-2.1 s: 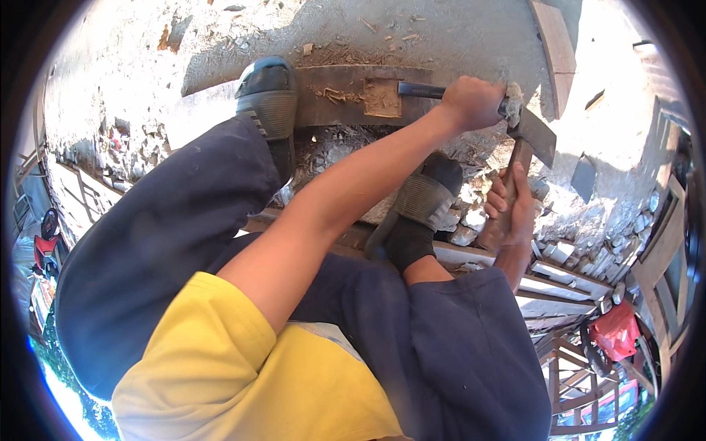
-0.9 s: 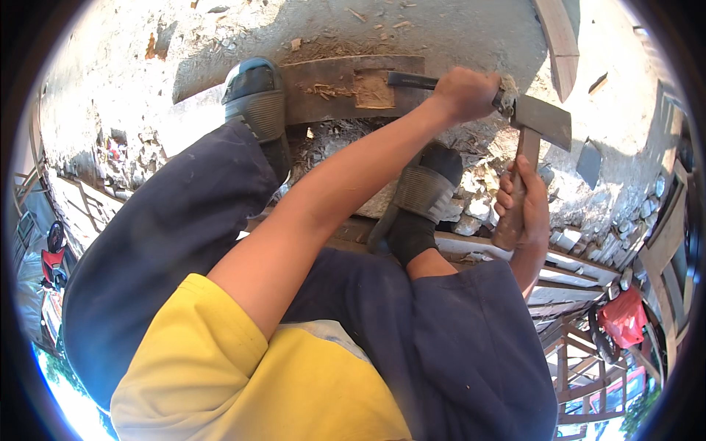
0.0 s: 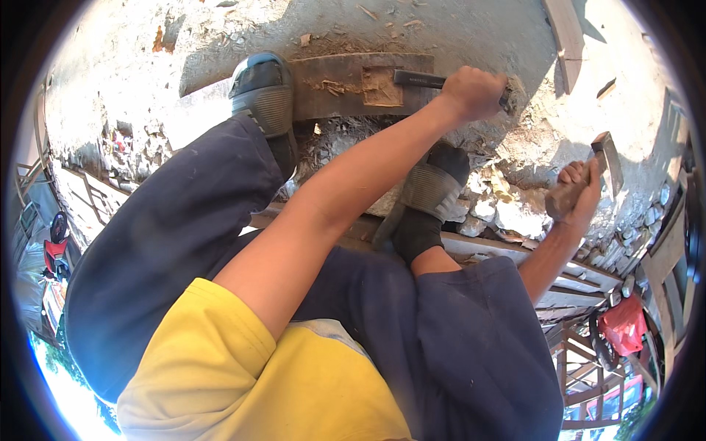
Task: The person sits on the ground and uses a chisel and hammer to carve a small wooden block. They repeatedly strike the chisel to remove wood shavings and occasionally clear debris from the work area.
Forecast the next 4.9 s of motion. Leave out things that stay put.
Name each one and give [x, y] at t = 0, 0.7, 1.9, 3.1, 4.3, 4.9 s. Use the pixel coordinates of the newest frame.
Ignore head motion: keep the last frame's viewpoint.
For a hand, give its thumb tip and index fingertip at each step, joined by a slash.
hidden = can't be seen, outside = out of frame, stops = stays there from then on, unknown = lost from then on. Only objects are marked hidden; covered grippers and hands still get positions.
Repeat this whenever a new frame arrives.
dark steel chisel: [437, 83] [434, 83] [436, 88] [424, 79] stops
wooden-handled hammer: [587, 176] [577, 197] [539, 169] [550, 163] [594, 187] [585, 173]
left hand: [493, 99]/[492, 89] [497, 105]/[491, 88] [497, 109]/[491, 94] [484, 95]/[480, 84] [477, 93]/[478, 83] [476, 93]/[473, 83]
right hand: [597, 160]/[582, 161] [582, 200]/[569, 199] [546, 173]/[530, 182] [561, 161]/[541, 166] [603, 172]/[585, 173] [592, 153]/[573, 154]

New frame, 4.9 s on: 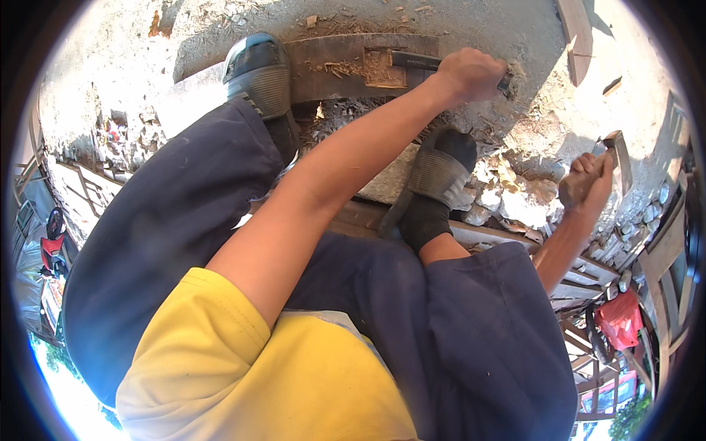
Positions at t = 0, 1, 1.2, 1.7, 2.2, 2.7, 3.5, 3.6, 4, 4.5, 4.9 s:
wooden-handled hammer: [596, 172] [526, 178] [547, 178] [562, 148] [545, 146] [532, 139] [551, 154] [584, 179] [545, 144] [537, 135] [580, 151]
left hand: [490, 83]/[487, 73] [507, 103]/[501, 75] [505, 102]/[501, 78] [509, 81]/[503, 66] [502, 93]/[498, 78] [499, 88]/[494, 74] [491, 85]/[489, 73] [494, 88]/[492, 76] [498, 84]/[494, 71] [495, 78]/[489, 66] [495, 77]/[488, 63]
right hand: [603, 153]/[584, 152] [537, 176]/[519, 179] [559, 178]/[539, 181] [572, 151]/[550, 158] [547, 150]/[526, 160] [548, 144]/[529, 153] [562, 154]/[541, 162] [594, 169]/[573, 171] [558, 149]/[540, 158] [542, 132]/[523, 146] [583, 139]/[563, 144]

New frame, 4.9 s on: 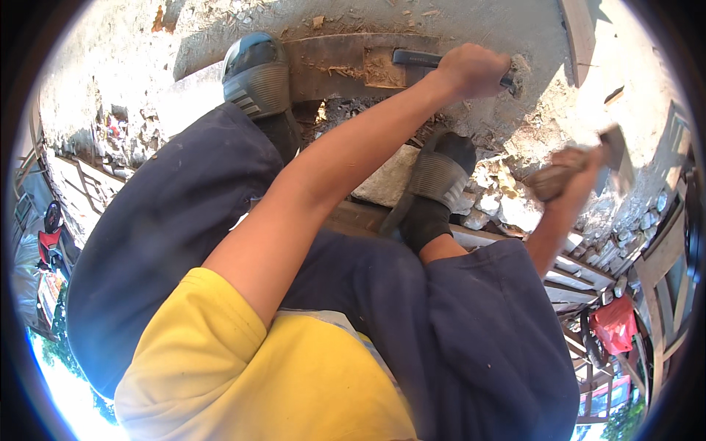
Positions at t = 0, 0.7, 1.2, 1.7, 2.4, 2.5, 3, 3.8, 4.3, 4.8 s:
dark steel chisel: [435, 61] [426, 61] [432, 62] [422, 60] [419, 62] [418, 62] [405, 58] [412, 60] [432, 61] [427, 60]
wooden-handled hammer: [582, 164] [529, 138] [532, 143] [579, 175] [596, 186] [600, 184] [574, 175] [585, 173] [573, 169] [577, 160]
left hand: [503, 87]/[496, 72] [490, 81]/[486, 69] [481, 79]/[480, 67] [479, 82]/[478, 69] [489, 85]/[485, 73] [490, 85]/[486, 73] [481, 80]/[476, 69] [483, 84]/[480, 73] [496, 84]/[494, 72] [497, 83]/[497, 73]
right hand: [586, 153]/[566, 157] [540, 133]/[519, 146] [543, 131]/[522, 141] [572, 150]/[555, 154] [607, 179]/[590, 179] [611, 174]/[593, 172] [582, 174]/[563, 178] [596, 178]/[574, 178] [575, 163]/[552, 166] [581, 153]/[558, 156]

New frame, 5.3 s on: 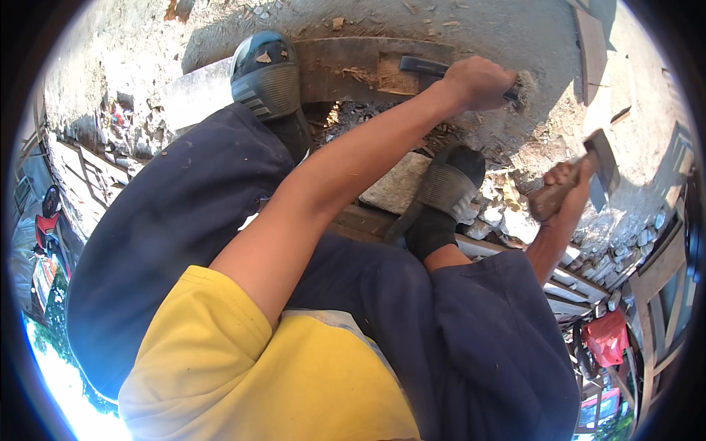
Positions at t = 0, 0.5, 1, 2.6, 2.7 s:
dark steel chisel: [440, 69] [441, 70] [432, 67] [420, 69] [417, 69]
wooden-handled hammer: [576, 176] [588, 183] [590, 179] [567, 161] [546, 149]
left hand: [503, 97]/[499, 83] [500, 93]/[495, 81] [493, 90]/[491, 78] [482, 88]/[479, 73] [479, 81]/[475, 65]
right hand: [578, 160]/[560, 163] [583, 160]/[567, 163] [594, 164]/[577, 165] [576, 145]/[560, 148] [547, 135]/[528, 145]

